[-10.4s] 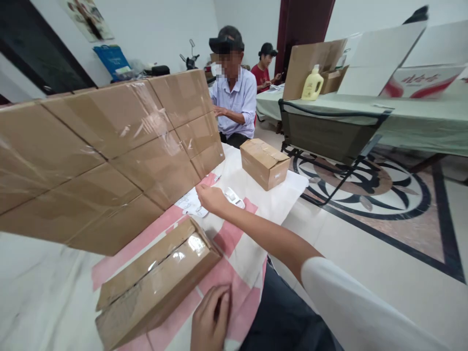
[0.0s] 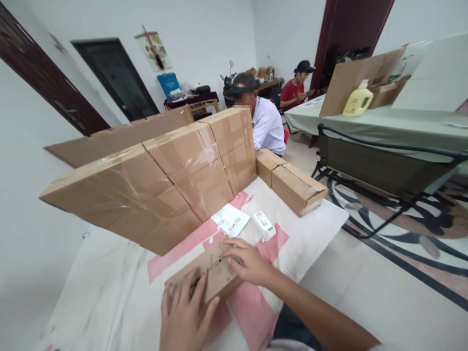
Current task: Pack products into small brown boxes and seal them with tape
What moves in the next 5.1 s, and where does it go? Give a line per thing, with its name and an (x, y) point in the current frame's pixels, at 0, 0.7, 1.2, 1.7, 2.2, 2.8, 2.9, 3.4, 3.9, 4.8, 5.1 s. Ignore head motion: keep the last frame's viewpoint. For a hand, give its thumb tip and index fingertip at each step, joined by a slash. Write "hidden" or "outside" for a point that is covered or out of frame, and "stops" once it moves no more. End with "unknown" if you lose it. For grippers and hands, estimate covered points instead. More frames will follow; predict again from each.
small brown box with torn seam: (207, 276) (201, 277) (201, 277) (201, 277) (201, 277) (201, 277) (201, 277) (201, 277) (201, 277) (199, 296) (199, 295)
strip of clear tape: hidden hidden hidden (271, 229) (273, 233) (272, 236) (274, 237) (285, 248) (260, 265) (200, 270) (200, 269)
left hand: (206, 297)/(207, 273) (280, 242)/(266, 221) (270, 233)/(256, 215) (271, 233)/(256, 214) (274, 234)/(256, 214) (273, 236)/(256, 214) (273, 236)/(256, 214) (273, 236)/(264, 220) (253, 272)/(260, 273) (196, 286)/(191, 274) (194, 281)/(191, 270)
right hand: (229, 264)/(220, 259) (269, 219)/(269, 229) (271, 228)/(271, 231) (272, 230)/(277, 237) (275, 234)/(284, 242) (272, 236)/(283, 243) (273, 237)/(283, 243) (288, 245)/(299, 257) (262, 257)/(268, 257) (215, 263)/(204, 258) (215, 263)/(204, 259)

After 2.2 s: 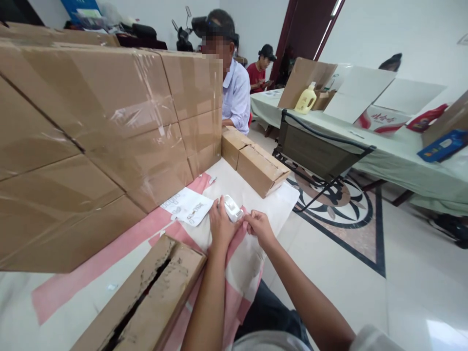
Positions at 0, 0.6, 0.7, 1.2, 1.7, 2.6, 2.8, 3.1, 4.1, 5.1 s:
small brown box with torn seam: (146, 300) (146, 300) (146, 300) (146, 300) (146, 300) (147, 325) (147, 322) (144, 316) outside outside
strip of clear tape: (244, 215) (242, 218) (244, 219) (259, 229) (237, 254) (147, 281) (146, 280) (143, 283) (103, 348) (103, 348)
left hand: (241, 216)/(223, 196) (240, 217)/(223, 197) (240, 218)/(224, 197) (244, 218)/(234, 202) (232, 266)/(238, 265) (140, 306)/(130, 291) (135, 301)/(129, 285) (118, 294)/(105, 279) (250, 265)/(252, 266) (237, 255)/(241, 256)
right hand: (244, 216)/(253, 223) (241, 218)/(251, 224) (242, 219)/(251, 224) (260, 226)/(269, 235) (233, 243)/(238, 241) (172, 263)/(153, 261) (172, 264)/(153, 263) (171, 265)/(153, 265) (204, 209)/(195, 208) (198, 213)/(189, 211)

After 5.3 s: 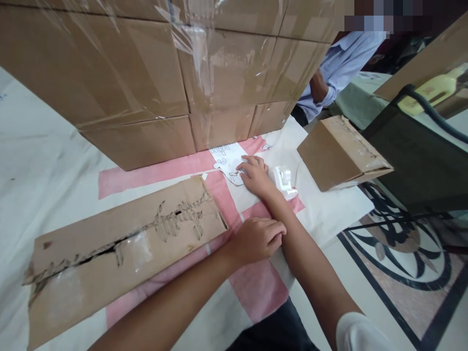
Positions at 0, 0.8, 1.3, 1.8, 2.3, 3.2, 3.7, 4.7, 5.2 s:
small brown box with torn seam: (124, 253) (124, 253) (124, 253) (124, 253) (124, 253) (124, 253) (124, 253) (149, 250) (163, 248)
white sticker sheet: (230, 161) (231, 163) (230, 163) (226, 166) (226, 168) (230, 170) (232, 171) (236, 174) (236, 174)
left hand: (278, 235)/(283, 238) (278, 234)/(283, 239) (279, 235)/(283, 239) (263, 210)/(268, 210) (245, 200)/(245, 193) (244, 190)/(229, 177) (244, 183)/(240, 192) (156, 218)/(150, 192) (163, 220)/(160, 189)
right hand: (243, 175)/(236, 172) (244, 177)/(241, 175) (243, 179)/(244, 175) (245, 173)/(241, 178) (244, 179)/(241, 184) (243, 181)/(245, 183) (240, 180)/(243, 180) (203, 229)/(202, 224) (197, 214)/(216, 209)

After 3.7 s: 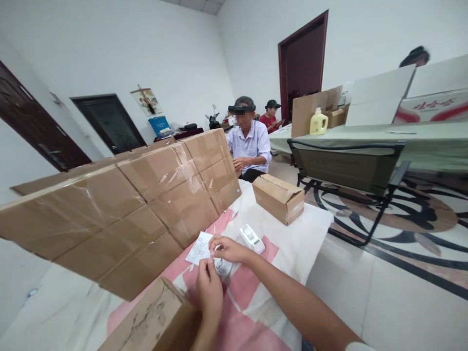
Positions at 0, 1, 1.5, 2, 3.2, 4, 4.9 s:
small brown box with torn seam: (154, 320) outside outside outside (229, 323) (321, 221) (280, 193)
white sticker sheet: (207, 253) (213, 252) (213, 252) (213, 252) hidden (188, 271) (202, 259)
left hand: (210, 259)/(214, 268) (147, 327)/(144, 309) (152, 327)/(151, 301) (152, 325)/(152, 302) (167, 297)/(170, 289) (192, 272)/(166, 265) (190, 268)/(188, 260)
right hand: (206, 259)/(212, 256) (188, 321)/(189, 317) (184, 309)/(202, 295) (192, 331)/(180, 317) outside/(276, 272) (323, 242)/(361, 210) (288, 201)/(287, 182)

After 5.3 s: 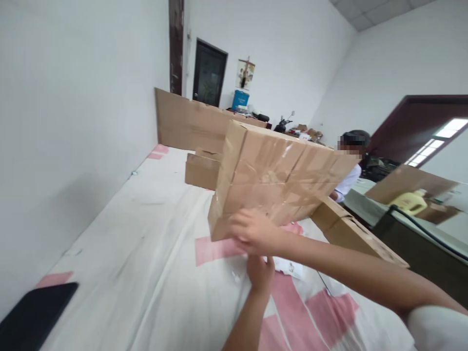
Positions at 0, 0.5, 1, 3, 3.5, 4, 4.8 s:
white sticker sheet: (288, 265) (285, 258) (281, 251) stops
small brown box with notched flaps: (203, 170) (202, 168) (155, 179) (120, 205) (198, 265) outside outside
purple tissue pack: hidden hidden (215, 163) (174, 153) outside (355, 269) (367, 320)
right hand: (236, 241)/(232, 238) (187, 172)/(196, 158) (135, 191)/(147, 175) (184, 157)/(188, 157) (253, 350)/(207, 273) (397, 282)/(372, 271) (413, 326)/(374, 295)

